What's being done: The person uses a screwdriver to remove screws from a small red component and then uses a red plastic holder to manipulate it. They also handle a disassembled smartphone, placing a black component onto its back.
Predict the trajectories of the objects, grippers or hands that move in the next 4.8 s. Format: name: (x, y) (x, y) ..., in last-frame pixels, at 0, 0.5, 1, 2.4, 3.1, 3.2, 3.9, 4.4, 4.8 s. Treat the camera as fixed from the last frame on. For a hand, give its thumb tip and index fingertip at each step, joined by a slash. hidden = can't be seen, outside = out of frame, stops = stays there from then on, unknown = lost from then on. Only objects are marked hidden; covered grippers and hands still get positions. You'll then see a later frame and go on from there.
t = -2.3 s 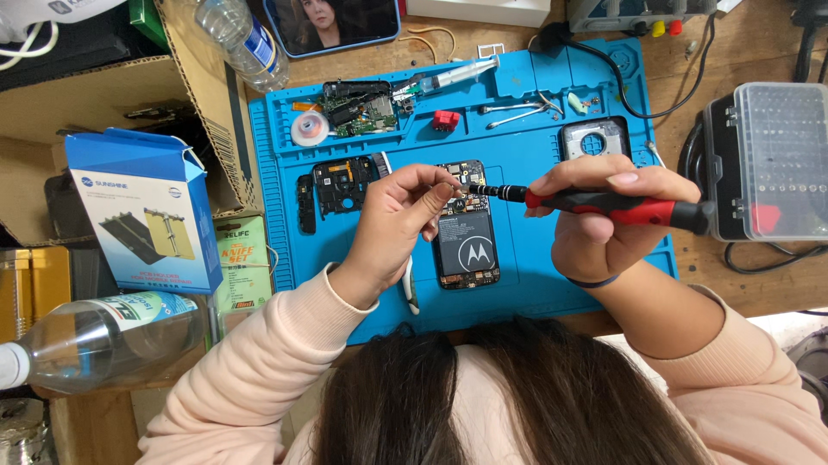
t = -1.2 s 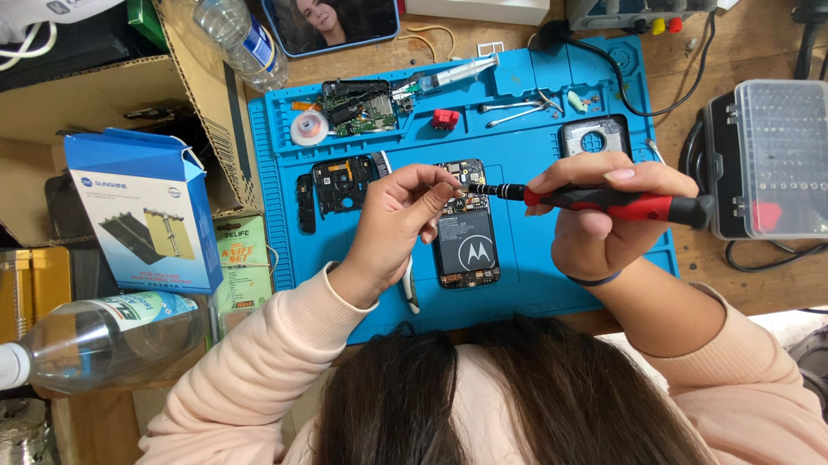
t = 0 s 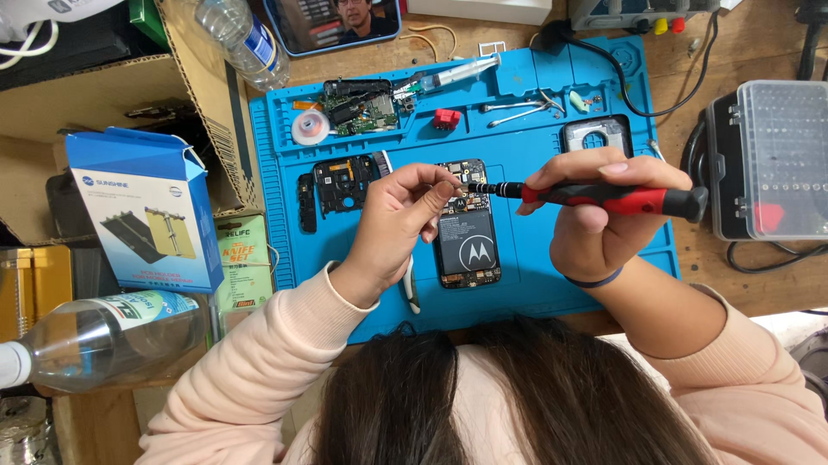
red and black screwdriver: (593, 196) (586, 193) (594, 189) (450, 135) (441, 131) (454, 132) hidden hidden hidden
left hand: (452, 184)/(459, 184) (452, 182)/(459, 183) (443, 175)/(462, 170) (377, 141)/(396, 136) (428, 148)/(429, 116) (442, 139)/(442, 120) (454, 112)/(462, 110) (441, 109)/(458, 99) (454, 139)/(473, 131)
right hand: (598, 217)/(614, 181) (569, 205)/(597, 174) (581, 200)/(608, 170) (432, 159)/(443, 124) (433, 162)/(440, 142) (431, 155)/(432, 149) (435, 173)/(442, 125) (421, 152)/(443, 117) (440, 140)/(461, 144)

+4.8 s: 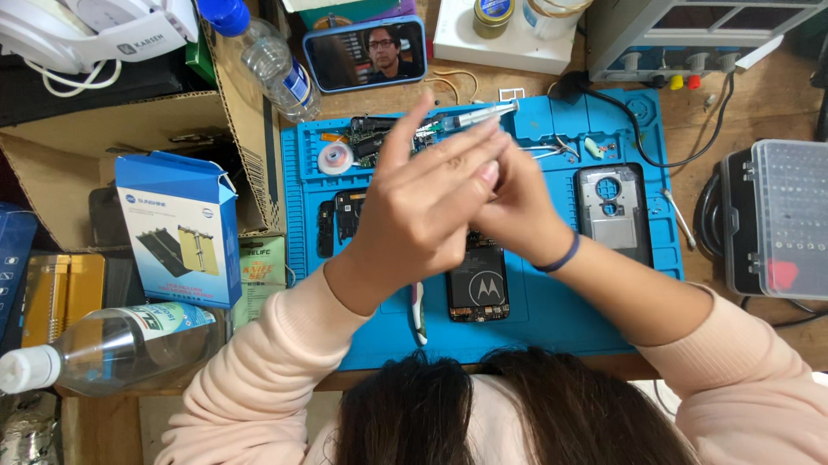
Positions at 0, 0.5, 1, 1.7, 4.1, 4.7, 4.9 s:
red and black screwdriver: hidden hidden (471, 168) hidden (560, 249) (569, 254) (586, 296)
black plastic motherboard cover: (348, 216) (348, 216) (348, 216) (348, 216) (348, 216) (348, 216) (379, 227)
left hand: (469, 187)/(488, 180) (463, 171)/(470, 188) (449, 157)/(451, 182) (446, 167)/(459, 186) outside (365, 267)/(363, 202) (376, 250)/(380, 185)
right hand: (457, 179)/(477, 184) (441, 196)/(466, 157) (443, 210)/(445, 148) (443, 206)/(449, 168) (522, 231)/(536, 190) (535, 215)/(540, 174) (529, 215)/(536, 179)

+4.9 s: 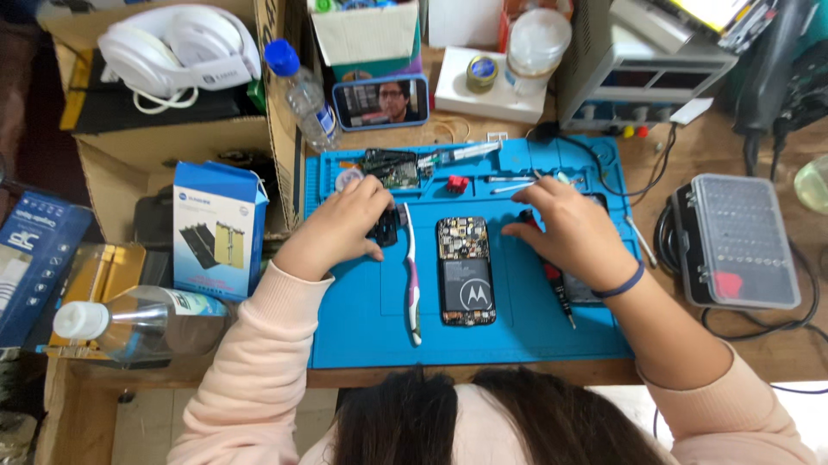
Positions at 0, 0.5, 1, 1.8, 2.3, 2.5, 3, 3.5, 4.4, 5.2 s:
black plastic motherboard cover: (386, 227) (377, 237) (429, 197) (474, 221) (467, 220) (466, 220) (466, 221) (463, 223) (469, 236) (471, 229)
left hand: (380, 262)/(386, 206) (368, 256)/(385, 214) (414, 206)/(394, 202) (435, 248)/(447, 199) (441, 247)/(449, 215) (444, 253)/(455, 231) (459, 249)/(453, 241) (452, 253)/(451, 220) (458, 283)/(452, 224) (460, 255)/(467, 239)
right hand: (512, 231)/(517, 202) (503, 226)/(502, 211) (484, 240)/(483, 187) (474, 261)/(468, 223) (469, 256)/(466, 223) (469, 257)/(466, 225) (477, 245)/(470, 235) (488, 248)/(482, 224) (488, 240)/(489, 224) (503, 251)/(524, 222)

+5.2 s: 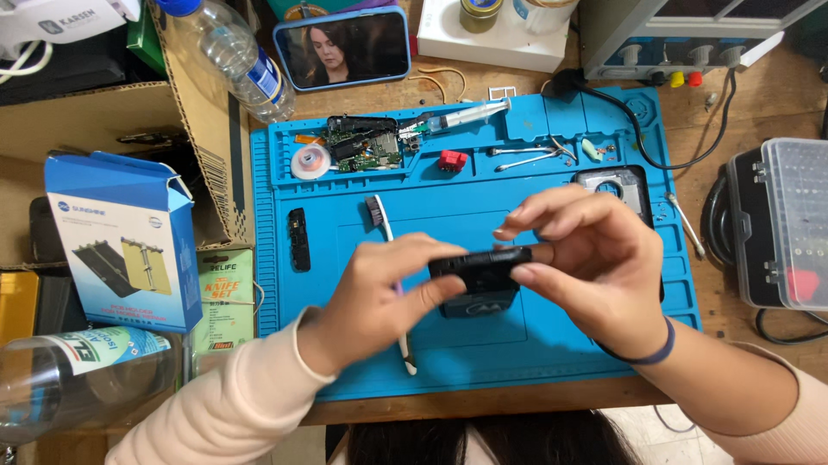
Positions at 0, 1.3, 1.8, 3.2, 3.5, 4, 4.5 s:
opened Motorola smartphone: (480, 280) (491, 321) (501, 328) (457, 271) (460, 276) (452, 283) (452, 283)
black plastic motherboard cover: (480, 269) hidden hidden (456, 235) (459, 237) (439, 251) (439, 251)
left hand: (460, 287)/(468, 258) (484, 348)/(482, 305) (453, 323)/(482, 313) (450, 262)/(432, 184) (432, 239)/(427, 194) (426, 257)/(433, 203) (411, 246)/(417, 213)
right hand: (522, 278)/(554, 237) (524, 325)/(490, 301) (497, 348)/(492, 314) (488, 254)/(478, 185) (502, 243)/(479, 197) (489, 194)/(469, 166) (461, 168)/(445, 159)

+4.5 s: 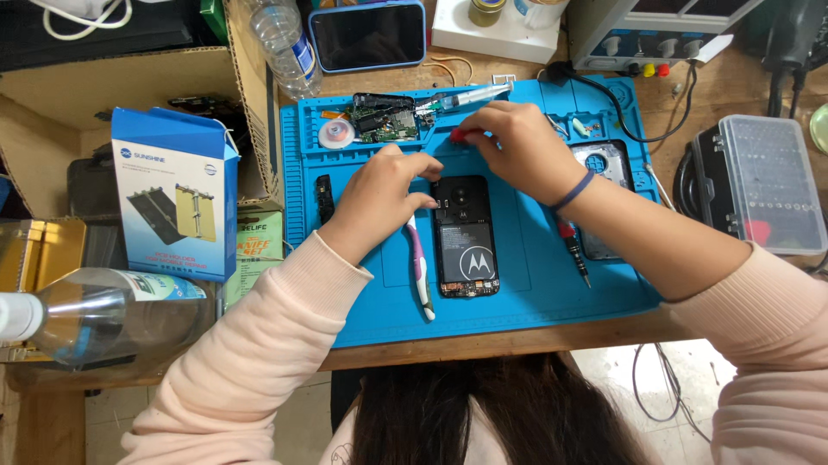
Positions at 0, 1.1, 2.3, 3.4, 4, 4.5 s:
red and black screwdriver: (567, 232) (567, 232) (567, 232) (567, 232) (569, 210) (596, 139)
red plastic magnetizer block: (461, 136) (476, 175) (475, 176) (495, 152) (498, 144) (498, 144)
left hand: (429, 205)/(435, 175) (460, 181)/(467, 156) (454, 183)/(459, 171) (438, 165)/(447, 165) (449, 175)/(457, 179) (459, 199)/(456, 206)
right hand: (473, 136)/(460, 128) (487, 201)/(479, 159) (484, 206)/(480, 170) (502, 167)/(509, 147) (546, 212)/(557, 158) (596, 151)/(613, 123)

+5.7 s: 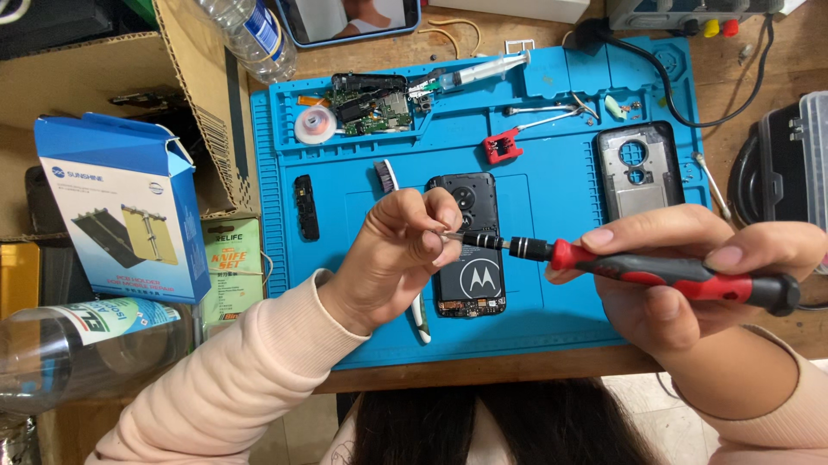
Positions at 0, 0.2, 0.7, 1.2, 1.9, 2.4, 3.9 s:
red and black screwdriver: (621, 267) (623, 267) (619, 266) (622, 264) (620, 247) (660, 209) (467, 202)
tiny screw: (442, 234) (445, 232) (441, 231) (440, 230) (446, 233) (493, 209) hidden
left hand: (443, 243)/(421, 239) (440, 241)/(421, 236) (439, 240)/(425, 231) (441, 242)/(423, 232) (452, 240)/(438, 231) (441, 189)/(452, 180) (434, 230)/(448, 195)
right hand: (661, 287)/(720, 265) (663, 287)/(706, 252) (663, 286)/(720, 263) (665, 286)/(721, 259) (622, 265)/(654, 240) (710, 228)/(725, 189) (464, 229)/(469, 192)

